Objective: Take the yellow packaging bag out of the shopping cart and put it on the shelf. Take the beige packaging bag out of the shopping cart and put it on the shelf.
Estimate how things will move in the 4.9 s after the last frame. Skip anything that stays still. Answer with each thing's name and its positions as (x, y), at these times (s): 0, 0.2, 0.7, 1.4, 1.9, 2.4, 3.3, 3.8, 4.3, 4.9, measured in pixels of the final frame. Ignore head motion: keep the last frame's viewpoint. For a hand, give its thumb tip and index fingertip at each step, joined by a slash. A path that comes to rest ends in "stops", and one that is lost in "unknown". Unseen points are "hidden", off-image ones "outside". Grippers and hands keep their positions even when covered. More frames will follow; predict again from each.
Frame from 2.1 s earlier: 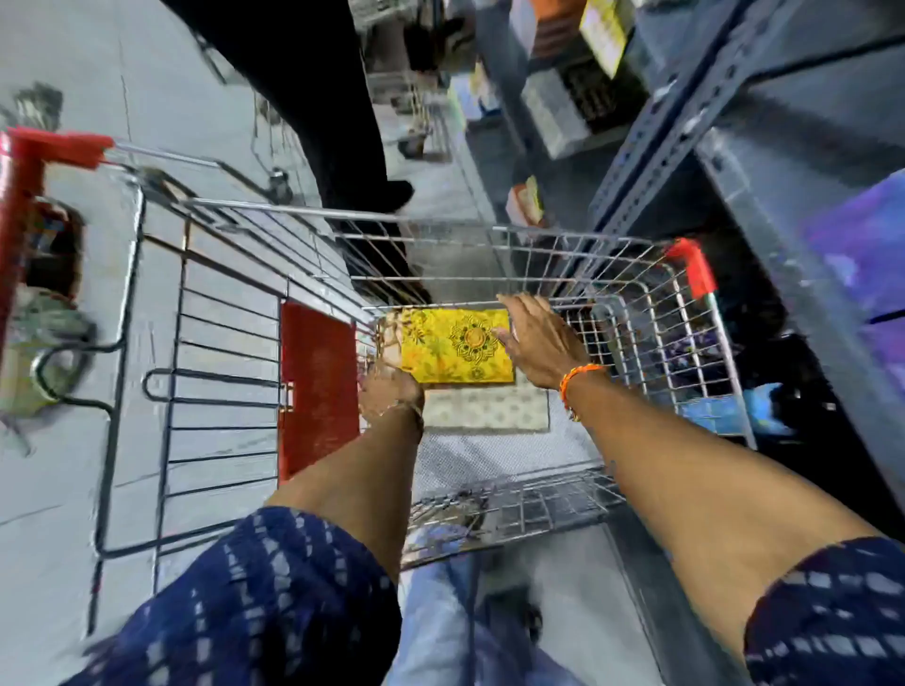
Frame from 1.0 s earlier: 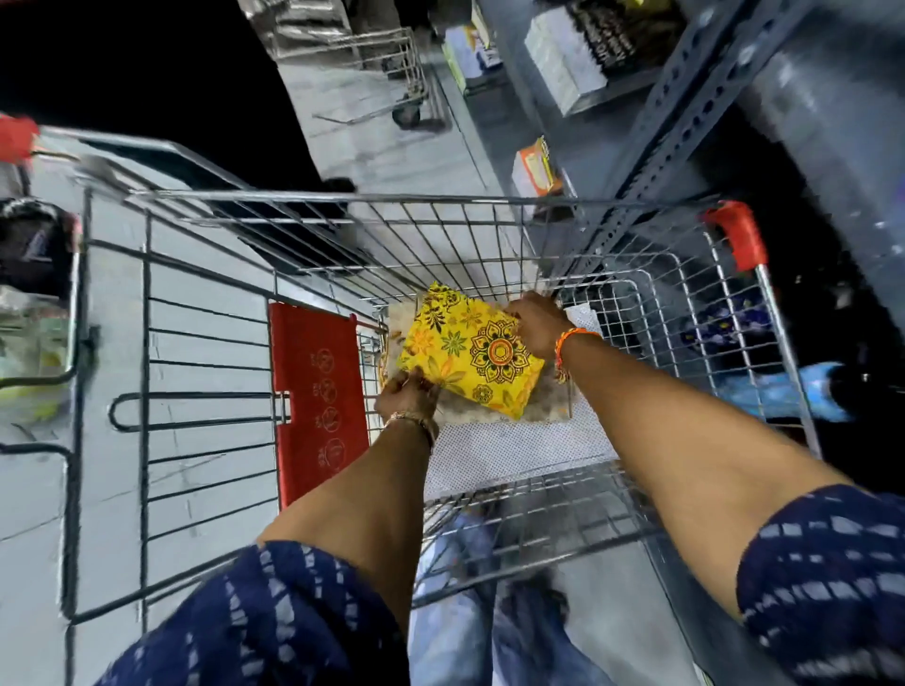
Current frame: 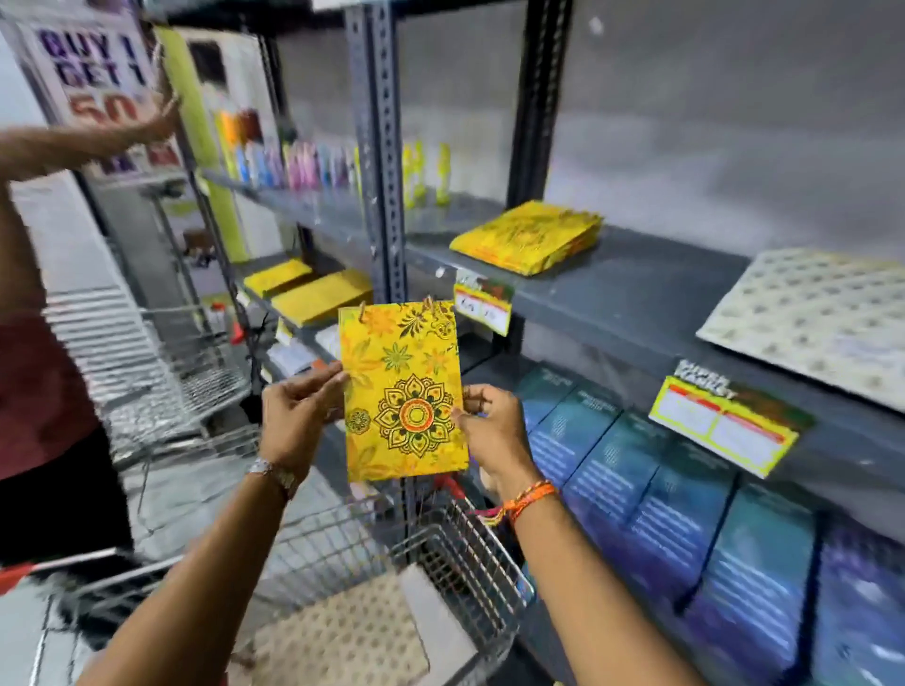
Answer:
yellow floral paper bag: (403, 390) (430, 304) (526, 200) (527, 231) (524, 218) stops
beige patterned paper bag: (332, 639) (332, 639) (332, 639) (332, 639) (332, 639) (332, 639) (333, 643) (340, 652) (324, 618) (377, 402)
left hand: (344, 374)/(348, 362) (373, 275)/(380, 268) (478, 179)/(483, 175) (484, 213)/(493, 213) (456, 185)/(461, 172) (351, 365)/(351, 356) unknown
right hand: (453, 409)/(451, 398) (480, 326)/(480, 316) (556, 212)/(571, 212) (544, 236)/(569, 239) (548, 206)/(579, 218) (403, 336)/(412, 314) (370, 595)/(365, 578) (376, 589)/(364, 583) (390, 566)/(371, 560) (479, 422)/(464, 405)

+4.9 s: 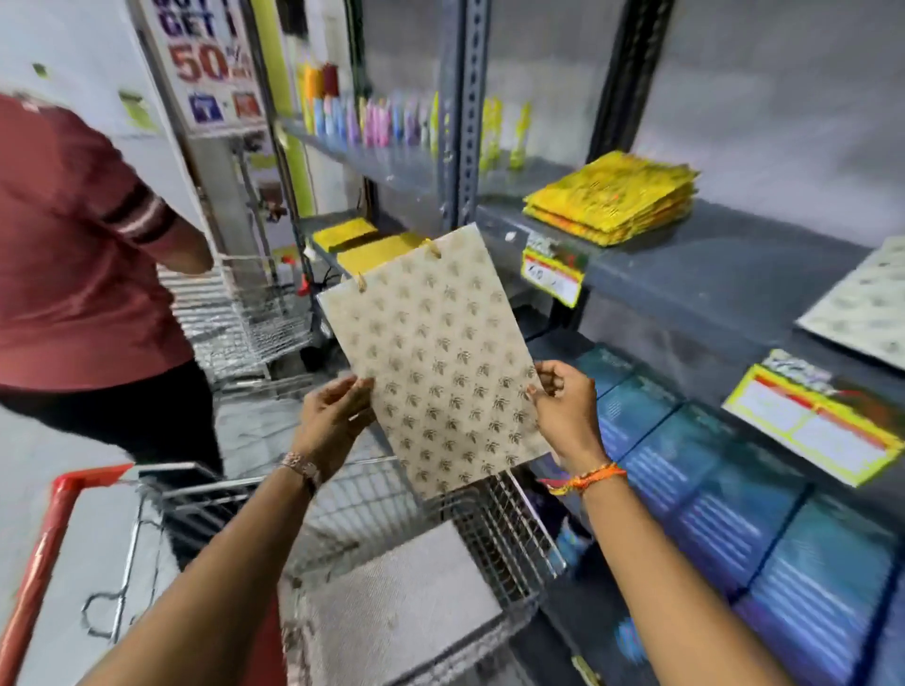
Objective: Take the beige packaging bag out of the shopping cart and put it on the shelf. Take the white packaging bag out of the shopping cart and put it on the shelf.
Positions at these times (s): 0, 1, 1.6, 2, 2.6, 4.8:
beige patterned paper bag: (436, 362) outside outside outside outside outside
white dotted paper bag: (400, 605) (400, 605) (400, 605) (400, 605) (400, 605) (379, 559)
left hand: (368, 383)/(379, 378) (844, 179)/(843, 184) (902, 240)/(894, 238) (893, 237)/(885, 236) (598, 275)/(604, 270) (319, 638)/(320, 647)
right hand: (532, 394)/(519, 376) outside outside outside (780, 238)/(839, 176) (435, 499)/(417, 494)

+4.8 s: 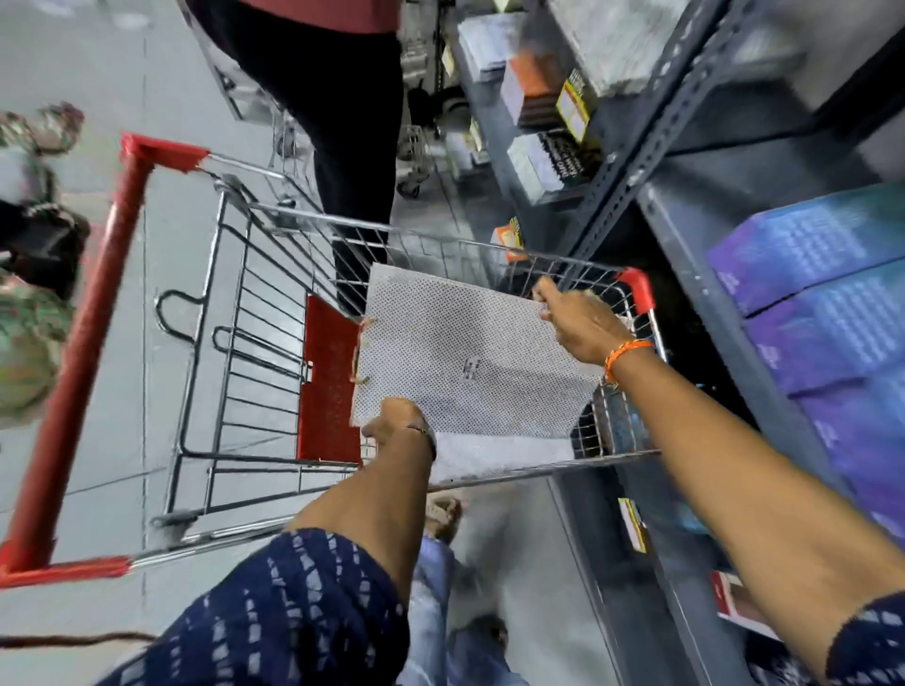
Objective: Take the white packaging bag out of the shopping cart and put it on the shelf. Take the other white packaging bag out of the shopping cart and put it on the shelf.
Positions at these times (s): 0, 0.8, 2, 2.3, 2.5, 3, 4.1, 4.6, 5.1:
white dotted paper bag: (498, 455) (498, 455) (498, 455) (498, 455) (498, 455) (498, 455) (498, 455) (479, 399) (475, 408)
left hand: (397, 406)/(395, 412) outside unknown

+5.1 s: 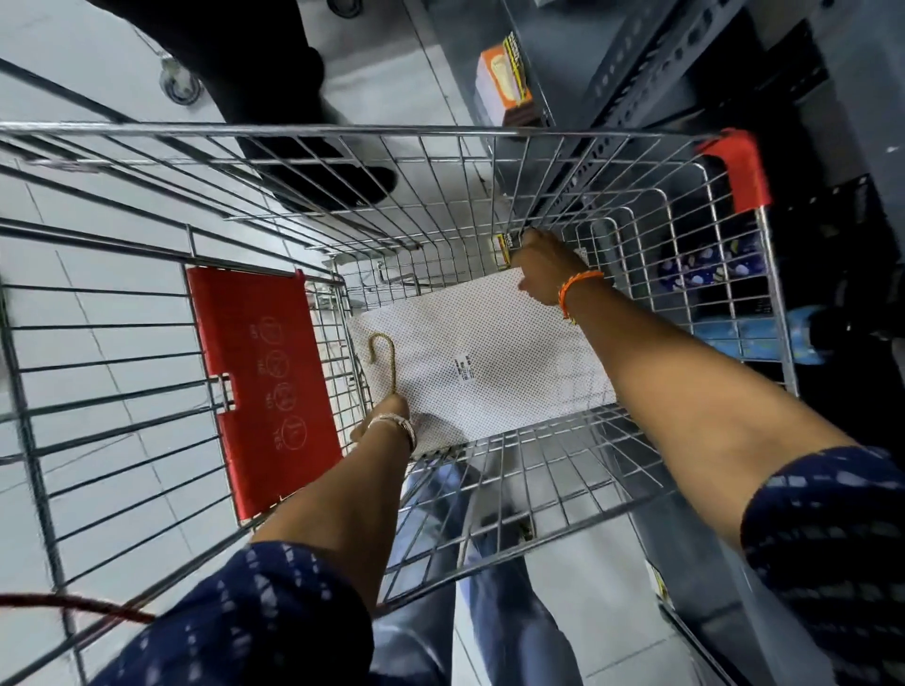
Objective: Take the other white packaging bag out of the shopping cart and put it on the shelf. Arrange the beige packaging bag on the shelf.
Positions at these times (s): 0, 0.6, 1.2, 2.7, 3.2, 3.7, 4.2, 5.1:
white dotted paper bag: (481, 361) (475, 325) hidden hidden hidden hidden hidden hidden
left hand: (399, 407)/(406, 404) (414, 377)/(435, 367) unknown
right hand: (527, 286)/(527, 270) (668, 309)/(632, 303) unknown

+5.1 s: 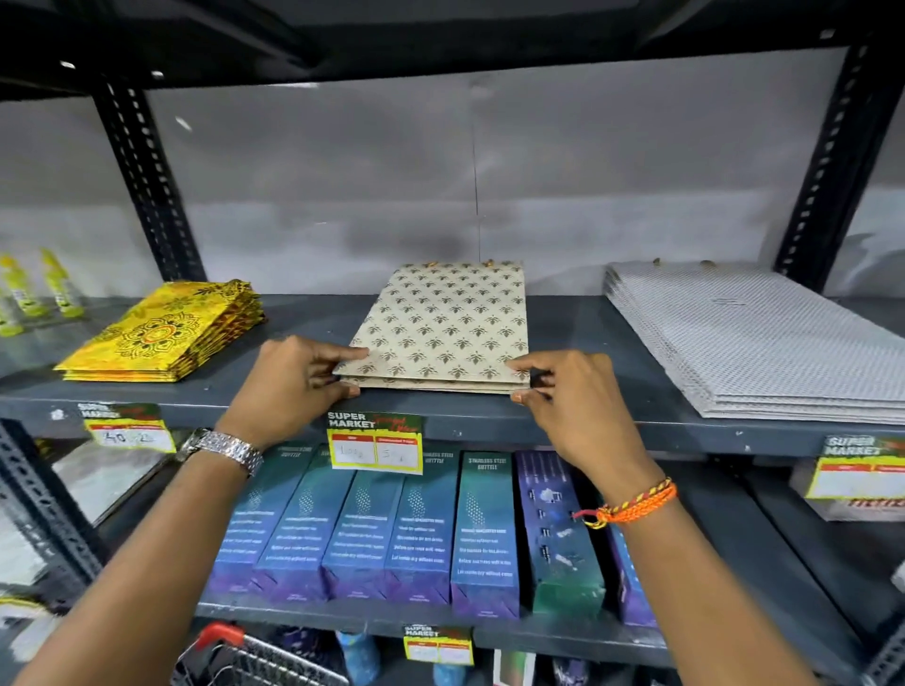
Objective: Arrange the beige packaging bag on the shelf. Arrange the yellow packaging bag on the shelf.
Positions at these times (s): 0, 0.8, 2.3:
yellow floral paper bag: (158, 327) (158, 327) (184, 327)
left hand: (354, 392)/(362, 348) (353, 385)/(364, 352) (77, 378)/(80, 345)
right hand: (519, 393)/(511, 361) (517, 386)/(512, 366) (167, 370)/(183, 351)

